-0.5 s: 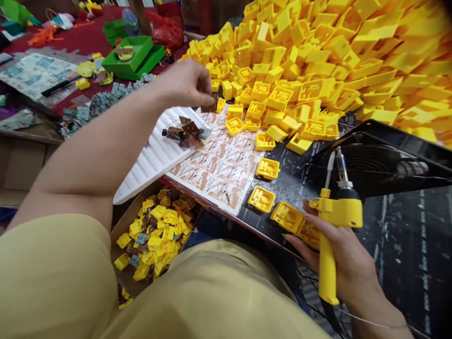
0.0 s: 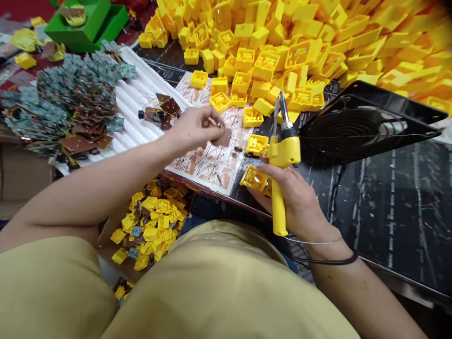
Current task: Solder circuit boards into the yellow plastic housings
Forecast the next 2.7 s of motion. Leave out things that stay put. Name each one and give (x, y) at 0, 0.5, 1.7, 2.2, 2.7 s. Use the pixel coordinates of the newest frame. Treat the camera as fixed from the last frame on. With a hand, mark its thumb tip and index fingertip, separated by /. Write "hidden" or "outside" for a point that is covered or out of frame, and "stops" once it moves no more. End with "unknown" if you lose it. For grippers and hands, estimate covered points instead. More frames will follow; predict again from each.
yellow soldering gun: (282, 155) hidden (280, 156) (300, 184) (322, 215)
yellow plastic housing: (269, 187) (278, 189) (268, 186) (277, 190) (277, 190)
small wired circuit board: (222, 137) (209, 163) (212, 170) hidden hidden
left hand: (219, 135)/(223, 130) (218, 169)/(216, 161) (230, 170)/(231, 173) (243, 172)/(242, 174) (245, 173)/(243, 174)

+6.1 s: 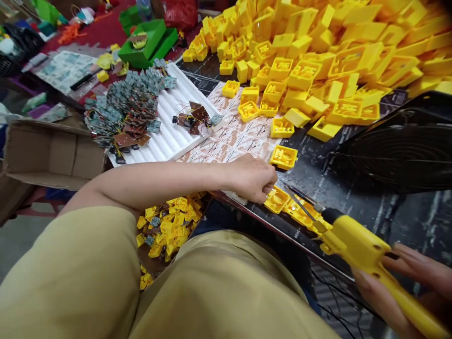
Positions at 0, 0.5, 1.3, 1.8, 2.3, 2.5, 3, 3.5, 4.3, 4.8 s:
yellow soldering gun: hidden hidden (371, 218) (443, 250) outside outside (448, 281) (425, 289) (386, 278) (386, 278)
yellow plastic housing: (321, 227) (321, 227) (331, 230) (336, 227) stops
yellow plastic housing: (276, 199) (276, 199) (276, 199) (276, 199) (276, 199) (279, 198) (281, 207) (286, 211) stops
small wired circuit board: hidden hidden (279, 142) (273, 187) (269, 192) (266, 201) (283, 199) hidden hidden hidden
left hand: (260, 194)/(260, 196) (234, 126)/(235, 120) (276, 146)/(272, 141) (260, 185)/(267, 185) (288, 201)/(277, 180) (281, 186)/(275, 183) (292, 194)/(288, 196) (298, 202)/(285, 204) stops

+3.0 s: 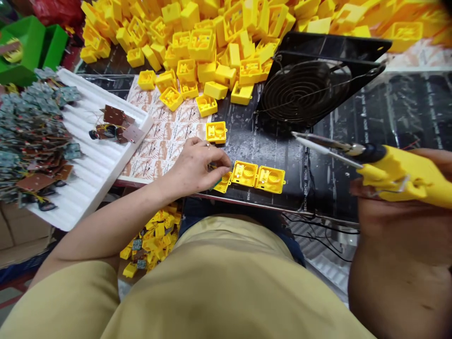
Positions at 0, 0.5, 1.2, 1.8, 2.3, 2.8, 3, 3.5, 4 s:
yellow soldering gun: (327, 189) (317, 202) (296, 207) (295, 207) (317, 204) (320, 201) (322, 200) (309, 200) (291, 199)
left hand: (227, 168)/(227, 170) (233, 172)/(227, 178) (236, 172)/(225, 177) (235, 172)/(225, 178) (235, 172)/(224, 178) (236, 173)/(225, 176) (235, 170)/(228, 173) (233, 164)/(233, 165) (233, 162)/(232, 164)

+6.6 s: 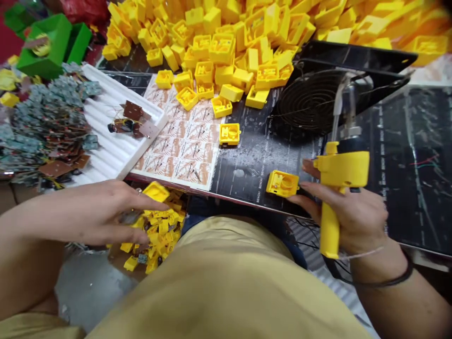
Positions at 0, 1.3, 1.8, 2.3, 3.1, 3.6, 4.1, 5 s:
yellow soldering gun: (340, 171) (304, 192) (277, 160) (276, 160) (274, 161) (275, 157) (307, 154) (278, 156)
yellow plastic housing: (282, 184) (280, 179) (264, 174) (264, 175) (264, 176) (266, 176) (264, 181) (262, 179)
yellow plastic housing: (230, 134) (230, 134) (230, 134) (234, 149) (240, 175) stops
small wired circuit board: hidden hidden hidden hidden (182, 76) (185, 79) (189, 113) (194, 162)
left hand: (160, 219)/(176, 206) (185, 219)/(189, 212) unknown
right hand: (294, 192)/(294, 185) (267, 192)/(277, 174) (256, 181)/(256, 159) unknown

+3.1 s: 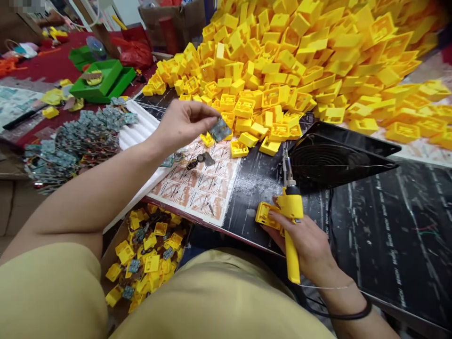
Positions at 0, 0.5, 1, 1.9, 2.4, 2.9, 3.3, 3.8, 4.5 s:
yellow soldering gun: (290, 208) (292, 206) (326, 213) (300, 211) (308, 229) (317, 249) (306, 245) (319, 245) (338, 247)
small wired circuit board: (220, 129) (219, 129) (217, 154) (213, 196) hidden hidden hidden hidden (241, 208)
left hand: (219, 117)/(218, 115) (210, 151)/(214, 155) unknown
right hand: (270, 223)/(267, 210) (268, 223)/(270, 208) (281, 229)/(287, 224) (267, 237)/(272, 227) unknown

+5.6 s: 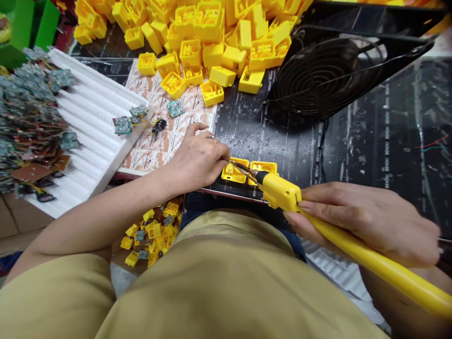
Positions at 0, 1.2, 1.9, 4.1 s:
yellow soldering gun: (282, 194) hidden (261, 145) hidden
yellow plastic housing: (263, 172) (263, 172) (255, 177) (267, 173)
yellow plastic housing: (235, 170) (235, 170) (235, 172) (240, 163)
small wired circuit board: hidden (211, 157) (220, 163) hidden
left hand: (223, 159)/(222, 164) (208, 163)/(210, 164) (220, 158)/(221, 158) (223, 162)/(223, 162)

